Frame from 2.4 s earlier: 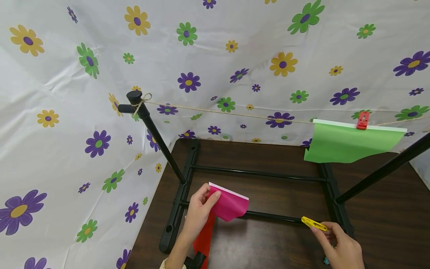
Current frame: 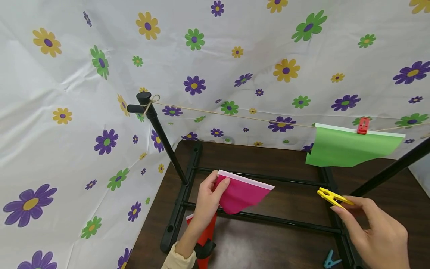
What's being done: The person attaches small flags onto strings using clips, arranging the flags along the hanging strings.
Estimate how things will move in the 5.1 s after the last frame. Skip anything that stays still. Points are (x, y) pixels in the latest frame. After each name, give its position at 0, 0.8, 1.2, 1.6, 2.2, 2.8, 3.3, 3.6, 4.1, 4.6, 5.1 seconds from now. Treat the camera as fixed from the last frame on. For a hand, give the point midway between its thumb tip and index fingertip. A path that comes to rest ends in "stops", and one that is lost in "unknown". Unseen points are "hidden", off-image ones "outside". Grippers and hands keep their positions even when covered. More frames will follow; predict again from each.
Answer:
pink triangular flag: (242, 192) (243, 178) (246, 174) (242, 168) (243, 159) (246, 149) (261, 142) (264, 140) (266, 139) (269, 139) (270, 138)
yellow clothespin: (334, 198) (334, 189) (335, 186) (333, 180) (332, 171) (332, 159) (327, 140) (326, 138) (320, 132) (311, 128) (307, 124)
left hand: (233, 180) (232, 166) (234, 162) (230, 157) (230, 148) (230, 140) (246, 134) (247, 132) (250, 129) (254, 128) (255, 127)
right hand: (347, 206) (351, 200) (353, 195) (352, 190) (352, 180) (353, 165) (346, 145) (346, 142) (341, 136) (330, 131) (324, 125)

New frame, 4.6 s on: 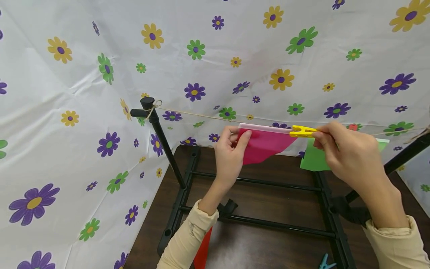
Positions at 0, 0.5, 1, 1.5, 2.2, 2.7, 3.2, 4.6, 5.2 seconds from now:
yellow clothespin: (304, 132) (300, 129) (296, 130) (293, 132) (293, 132) (293, 133) (292, 132) (289, 130) (289, 130)
right hand: (321, 135) (316, 130) (311, 132) (308, 133) (307, 131) (303, 127) (298, 128) (305, 125) (309, 130)

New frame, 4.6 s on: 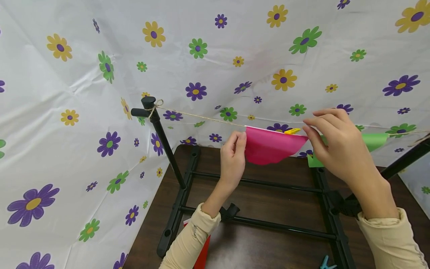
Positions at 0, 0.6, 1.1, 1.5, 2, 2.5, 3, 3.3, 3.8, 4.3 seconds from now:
left hand: (251, 138) (248, 139) (246, 144) (247, 150) (249, 158) (250, 165) (251, 173) (249, 179) (254, 187) (253, 192)
right hand: (308, 127) (313, 132) (314, 148) (308, 155) (307, 160) (305, 170) (300, 178) (300, 187) (303, 196) (307, 202)

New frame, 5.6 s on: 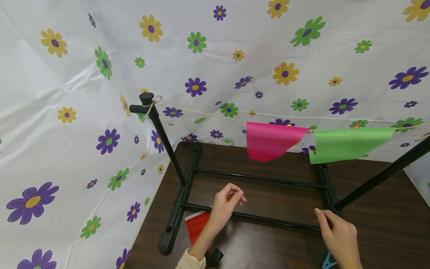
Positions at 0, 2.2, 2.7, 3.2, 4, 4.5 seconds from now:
red triangular flag: (198, 228) (198, 228) (198, 228) (207, 231) (209, 231) (216, 205)
light blue clothespin: (328, 262) (328, 262) (320, 254) (316, 249) (305, 236) (302, 234)
left hand: (246, 195) (202, 219) (203, 220) (201, 221) (212, 223) (211, 204)

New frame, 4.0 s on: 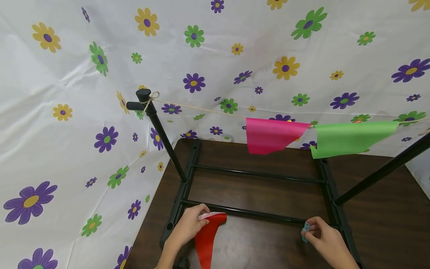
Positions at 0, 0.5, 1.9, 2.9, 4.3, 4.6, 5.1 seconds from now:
red triangular flag: (207, 234) (210, 211) (206, 197) (203, 185) (204, 181) (199, 171) (199, 171)
light blue clothespin: (306, 232) (303, 229) (299, 215) (292, 205) (286, 188) (286, 184) (289, 180)
left hand: (212, 219) (211, 201) (201, 190) (198, 182) (195, 172) (189, 165) (188, 161)
right hand: (307, 228) (307, 225) (305, 212) (300, 205) (295, 189) (295, 186) (298, 182)

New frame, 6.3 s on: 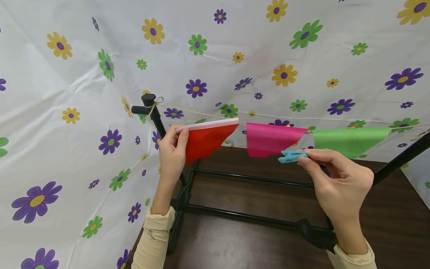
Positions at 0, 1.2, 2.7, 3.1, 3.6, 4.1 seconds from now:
red triangular flag: (205, 139) (210, 132) (209, 131) (209, 132) (208, 130) (209, 128)
light blue clothespin: (293, 156) (270, 123) (234, 116) (233, 117) (232, 120) (235, 113)
left hand: (191, 130) (196, 118) (198, 114) stops
right hand: (308, 154) (281, 118) (240, 106) (240, 107) (238, 111) (243, 104)

